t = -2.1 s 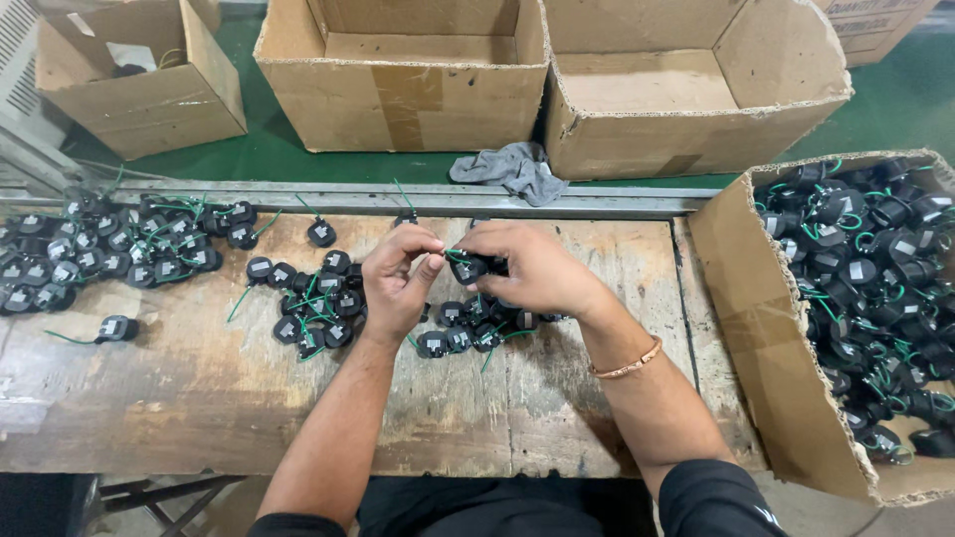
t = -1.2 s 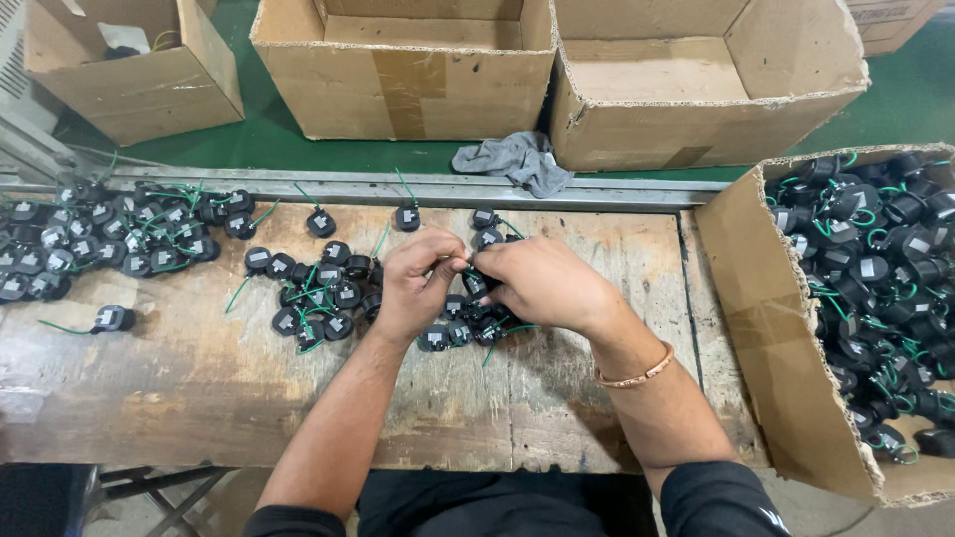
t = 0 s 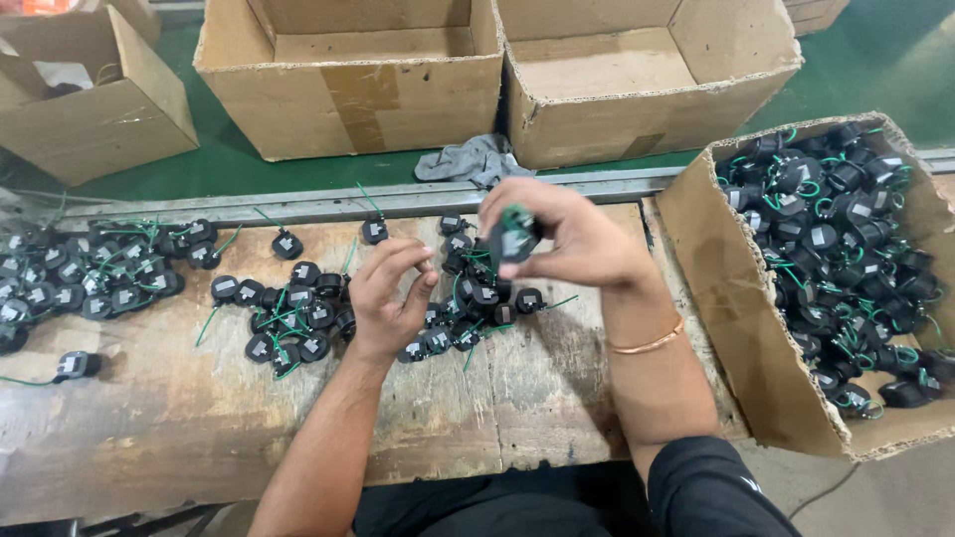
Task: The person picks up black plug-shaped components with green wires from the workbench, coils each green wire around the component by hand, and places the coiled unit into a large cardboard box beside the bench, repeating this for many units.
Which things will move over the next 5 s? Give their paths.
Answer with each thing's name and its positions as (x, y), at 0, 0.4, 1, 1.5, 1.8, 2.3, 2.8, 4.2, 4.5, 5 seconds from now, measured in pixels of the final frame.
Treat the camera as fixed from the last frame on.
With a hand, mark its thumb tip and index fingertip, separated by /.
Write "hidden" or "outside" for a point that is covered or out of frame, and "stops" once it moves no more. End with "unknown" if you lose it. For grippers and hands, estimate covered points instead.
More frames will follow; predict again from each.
black plug component with green wire: (513, 236) (910, 130) hidden hidden hidden hidden hidden hidden hidden hidden
black plug component with green wire: hidden hidden hidden (428, 279) (428, 288) (430, 277) (440, 263) (521, 194) (514, 199) (506, 208)
left hand: (441, 270)/(429, 249) (477, 312)/(485, 293) (446, 328)/(455, 312) (412, 268)/(408, 263) (408, 263)/(404, 254) (432, 270)/(406, 268) (407, 268)/(408, 254) (500, 314)/(500, 283) (464, 276)/(462, 266) (403, 248)/(400, 218)
right hand: (503, 279)/(494, 241) outside/(927, 102) outside (484, 299)/(454, 208) (435, 316)/(426, 270) (439, 289)/(425, 263) (453, 287)/(438, 251) (510, 216)/(509, 175) (501, 221)/(500, 182) (499, 235)/(490, 184)

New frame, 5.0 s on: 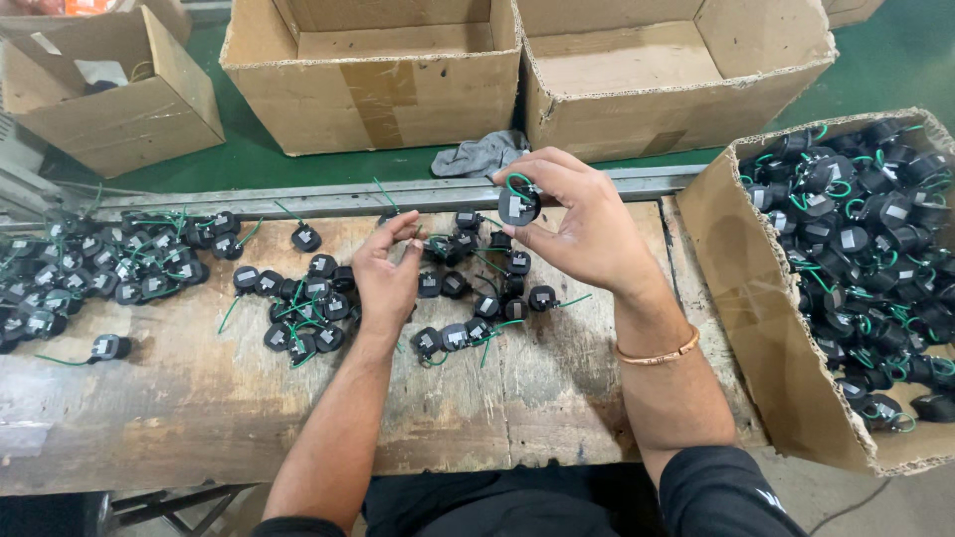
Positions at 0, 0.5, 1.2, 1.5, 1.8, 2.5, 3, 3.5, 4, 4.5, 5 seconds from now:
black plug component with green wire: (518, 204) (502, 220) (498, 237) (497, 242) (493, 234) hidden hidden hidden hidden hidden hidden
black plug component with green wire: (436, 248) (415, 252) (436, 271) (444, 277) (448, 280) (440, 274) (454, 255) (448, 269) (441, 275) (437, 286) (436, 283)
left hand: (418, 242)/(416, 213) (405, 237)/(406, 230) (431, 263)/(419, 267) (434, 266)/(420, 274) (437, 268)/(423, 274) (416, 256)/(406, 251) (447, 265)/(436, 256) (437, 259)/(424, 254) (442, 261)/(439, 246) (467, 295)/(447, 247) (457, 279)/(442, 252)
right hand: (511, 231)/(503, 180) (505, 248)/(483, 149) (496, 266)/(466, 176) (498, 270)/(464, 178) (498, 262)/(458, 204) (454, 299)/(427, 257) (465, 276)/(447, 239) (452, 292)/(439, 251) (450, 308)/(417, 251) (447, 317)/(416, 274) (444, 317)/(410, 263)

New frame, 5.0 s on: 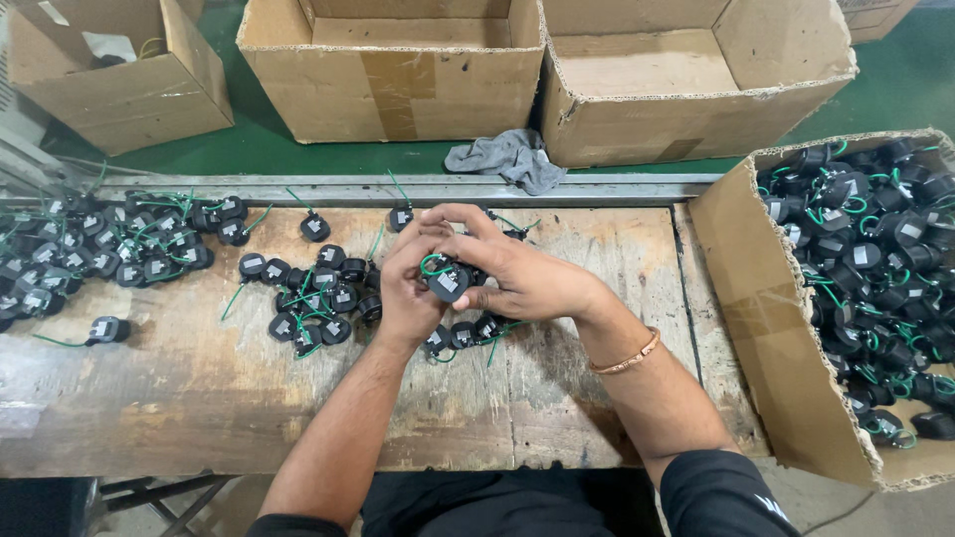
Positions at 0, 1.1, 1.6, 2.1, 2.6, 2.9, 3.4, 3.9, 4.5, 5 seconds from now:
black plug component with green wire: hidden hidden (724, 127) (851, 161) (907, 185) hidden hidden hidden hidden hidden
black plug component with green wire: (448, 280) (487, 225) (767, 113) hidden hidden hidden hidden hidden hidden hidden
black plug component with green wire: hidden hidden hidden hidden hidden hidden (480, 270) (458, 270) (473, 248) (468, 255)
left hand: (468, 277)/(454, 249) (466, 257)/(461, 235) (479, 262)/(477, 247) (495, 283)/(496, 266) (511, 355)/(523, 318) (501, 344)/(508, 328) (471, 278)/(463, 267) (435, 247)/(415, 232) (445, 255)/(425, 247) (445, 250)/(424, 239)
right hand: (455, 315)/(424, 258) (483, 249)/(471, 199) (762, 116)/(783, 91) (891, 139)/(877, 113) outside/(904, 97) (954, 149)/(934, 91) (502, 282)/(489, 160) (441, 312)/(416, 234) (462, 277)/(445, 179) (459, 291)/(442, 180)

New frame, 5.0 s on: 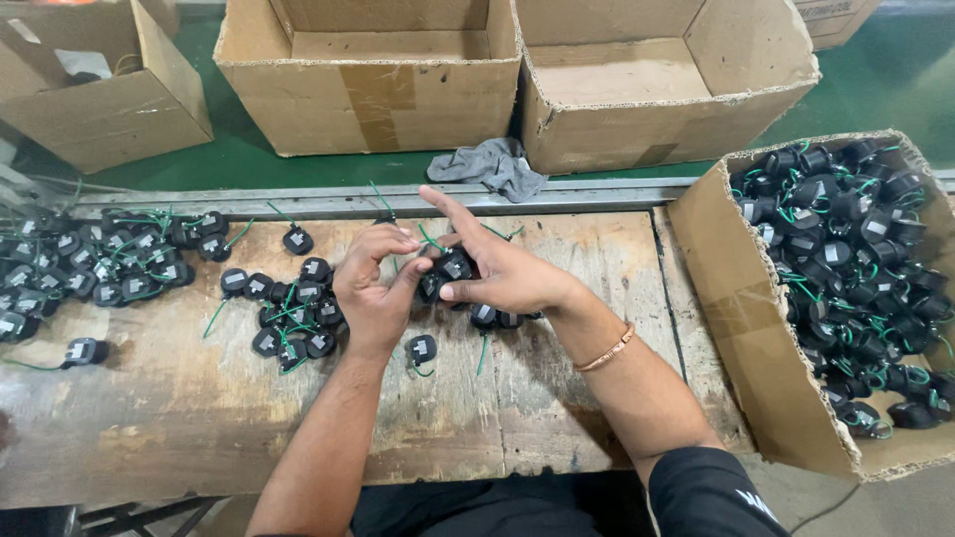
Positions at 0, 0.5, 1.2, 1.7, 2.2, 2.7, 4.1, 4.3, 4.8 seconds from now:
black plug component with green wire: (454, 264) (455, 285) (453, 278) (453, 291) (450, 283) (733, 111) hidden hidden hidden
pile of black plug components with green wires: hidden hidden hidden hidden hidden (254, 302) (254, 302) (346, 304) (369, 291)
left hand: (430, 259)/(409, 249) (432, 270)/(429, 242) (448, 276)/(428, 263) (436, 264)/(425, 249) (451, 275)/(435, 251) (432, 253)/(423, 242) (349, 433)/(262, 414) (338, 433)/(225, 396) (401, 406)/(329, 336)
right hand: (445, 300)/(425, 189) (457, 317)/(405, 233) (452, 306)/(424, 206) (445, 316)/(409, 218) (454, 307)/(408, 228) (754, 132)/(755, 87) (866, 227)/(899, 217) (515, 383)/(504, 353) (447, 458)/(424, 417)

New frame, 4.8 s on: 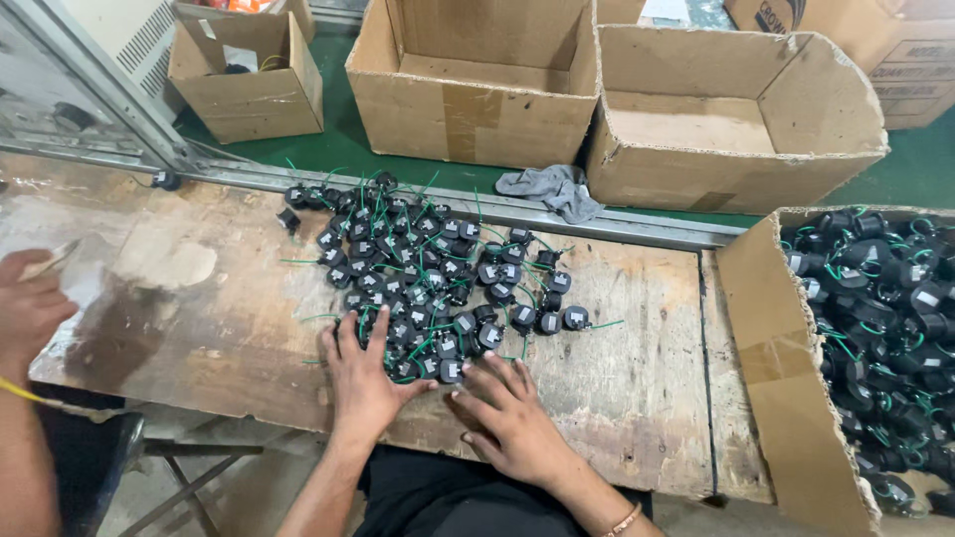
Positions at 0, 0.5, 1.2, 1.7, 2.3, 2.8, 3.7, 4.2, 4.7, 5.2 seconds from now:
black plug component with green wire: hidden hidden hidden hidden hidden hidden (339, 197) (383, 275) (426, 349) (518, 427)
black plug component with green wire: (166, 180) (166, 180) (166, 180) (169, 174) (298, 202) hidden hidden hidden hidden hidden
pile of black plug components with green wires: (425, 276) (475, 268) (486, 272) (486, 272) (482, 268) (490, 274) stops
left hand: (433, 385)/(384, 308) (532, 374)/(506, 297) (347, 253)/(315, 224) (215, 144)/(135, 125) (333, 187)/(329, 163) (390, 231)/(383, 203) (366, 186)/(363, 171) (404, 191)/(409, 168) (448, 353)/(426, 338) (515, 411)/(523, 400)
right hand: (468, 439)/(454, 396) (527, 403)/(539, 364) (532, 437)/(533, 425) (516, 427)/(520, 417) (516, 433)/(522, 421) (512, 432)/(513, 419) (520, 428)/(519, 419) (516, 430)/(515, 421) (529, 427)/(534, 409) (513, 444)/(509, 409)

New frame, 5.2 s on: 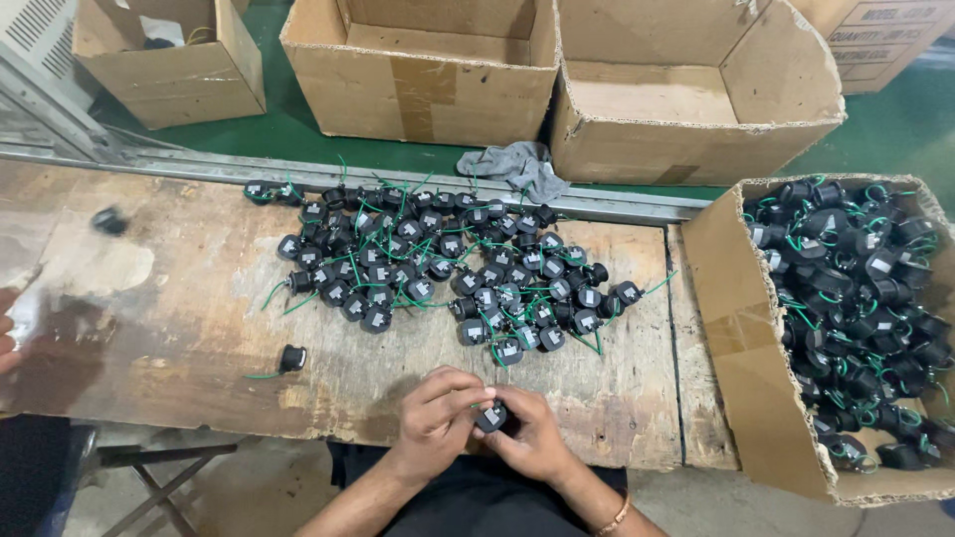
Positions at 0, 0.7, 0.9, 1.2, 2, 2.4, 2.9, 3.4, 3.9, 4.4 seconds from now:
black plug component with green wire: (491, 416) (489, 424) (476, 431) (476, 415) (549, 384) (484, 413) (476, 412) (472, 404) stops
black plug component with green wire: (293, 358) (293, 358) (294, 356) (388, 323) hidden hidden hidden hidden hidden hidden
pile of black plug components with green wires: (448, 268) (448, 268) (448, 268) (450, 265) (496, 261) (505, 264) (516, 274) (524, 272) (513, 277) (507, 279)
left hand: (486, 401)/(494, 391) (407, 387)/(381, 370) (347, 365)/(291, 291) (430, 372)/(397, 287) (422, 315)/(396, 271) (373, 284)/(335, 230) (472, 336)/(451, 276) (358, 195)/(346, 157) (421, 307)/(397, 268) (342, 239)/(302, 185)
right hand: (487, 432)/(482, 398) (470, 436)/(480, 409) (464, 443)/(468, 414) (459, 431)/(465, 401) (530, 386)/(542, 368) (473, 411)/(456, 390) (460, 410)/(449, 398) (455, 404)/(448, 395) stops

